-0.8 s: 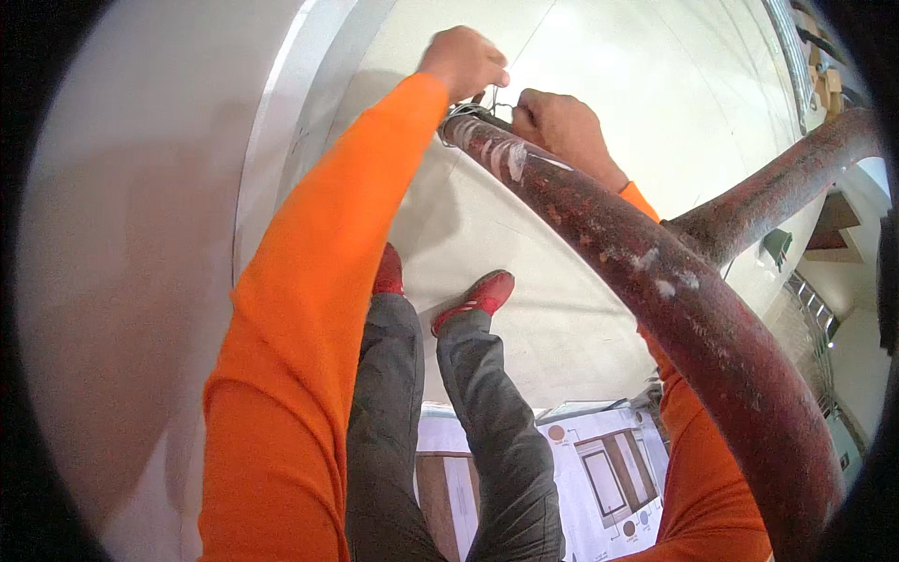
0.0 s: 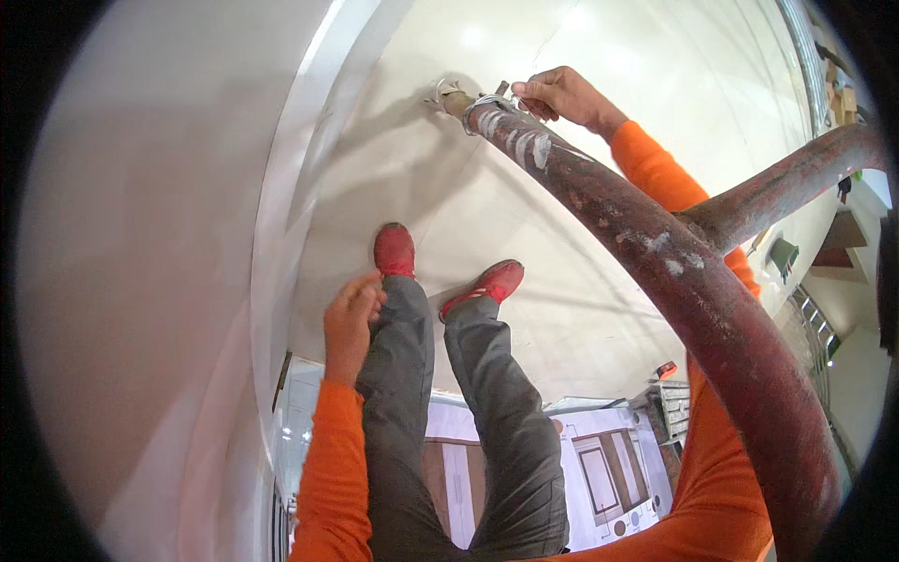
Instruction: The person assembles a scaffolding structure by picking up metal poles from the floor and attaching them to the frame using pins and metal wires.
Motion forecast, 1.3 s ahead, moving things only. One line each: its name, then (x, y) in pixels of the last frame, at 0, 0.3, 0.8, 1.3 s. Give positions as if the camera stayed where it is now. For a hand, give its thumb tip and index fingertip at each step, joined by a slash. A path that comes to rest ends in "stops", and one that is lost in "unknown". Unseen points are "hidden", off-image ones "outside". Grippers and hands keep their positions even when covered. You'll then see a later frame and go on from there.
thin metal pin: (382, 282) (429, 307) hidden hidden
left hand: (368, 286)/(377, 278) (410, 332)/(419, 320) (412, 411)/(407, 390) (352, 344)/(359, 339)
right hand: (511, 91)/(528, 108) (497, 90)/(503, 117) (588, 396)/(582, 384) (572, 475)/(570, 464)

